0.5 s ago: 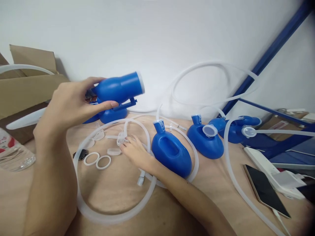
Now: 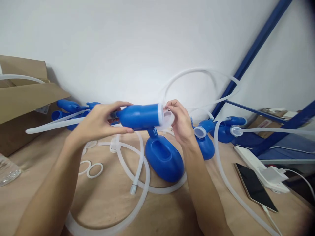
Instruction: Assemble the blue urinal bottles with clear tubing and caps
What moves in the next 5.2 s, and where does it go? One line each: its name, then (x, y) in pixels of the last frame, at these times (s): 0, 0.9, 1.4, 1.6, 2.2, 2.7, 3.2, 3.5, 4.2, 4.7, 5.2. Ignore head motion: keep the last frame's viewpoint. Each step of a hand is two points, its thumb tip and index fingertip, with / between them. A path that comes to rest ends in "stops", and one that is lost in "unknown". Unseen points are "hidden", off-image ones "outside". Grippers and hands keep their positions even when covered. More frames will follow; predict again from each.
blue urinal funnel with handle and attached tube: (140, 117) (154, 127) (150, 129) (153, 136) (151, 126) (148, 125) (146, 124) (146, 124) (150, 129) (153, 131) (149, 130)
clear plastic cap with tether: (168, 119) (173, 124) (170, 124) (172, 127) (172, 122) (168, 121) (165, 120) (166, 122) (168, 130) (173, 133) (168, 134)
left hand: (135, 130)/(132, 108) (158, 141)/(153, 111) (156, 142)/(153, 123) (157, 150)/(160, 137) (157, 139)/(151, 116) (152, 136)/(148, 112) (150, 134)/(146, 112) (150, 133)/(146, 111) (149, 136)/(147, 117) (149, 139)/(150, 117) (148, 138)/(146, 117)
right hand: (168, 106)/(168, 108) (187, 96)/(164, 92) (158, 131)/(154, 100) (156, 132)/(154, 110) (166, 112)/(165, 87) (163, 111)/(155, 106) (157, 111)/(154, 103) (154, 111)/(153, 102) (157, 111)/(157, 108) (163, 112)/(160, 105) (159, 121)/(156, 118)

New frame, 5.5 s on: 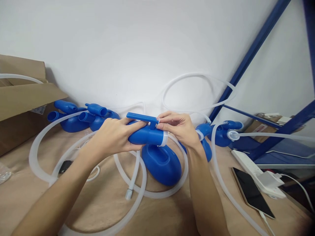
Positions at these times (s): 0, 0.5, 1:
blue urinal funnel with handle and attached tube: (147, 134) (148, 138) (149, 143)
clear plastic cap with tether: (165, 138) (163, 143) (163, 149)
left hand: (144, 142)/(146, 121) (141, 145)/(146, 128) (139, 146)/(149, 134)
right hand: (156, 127)/(157, 122) (158, 130)/(151, 129) (159, 135)/(159, 138)

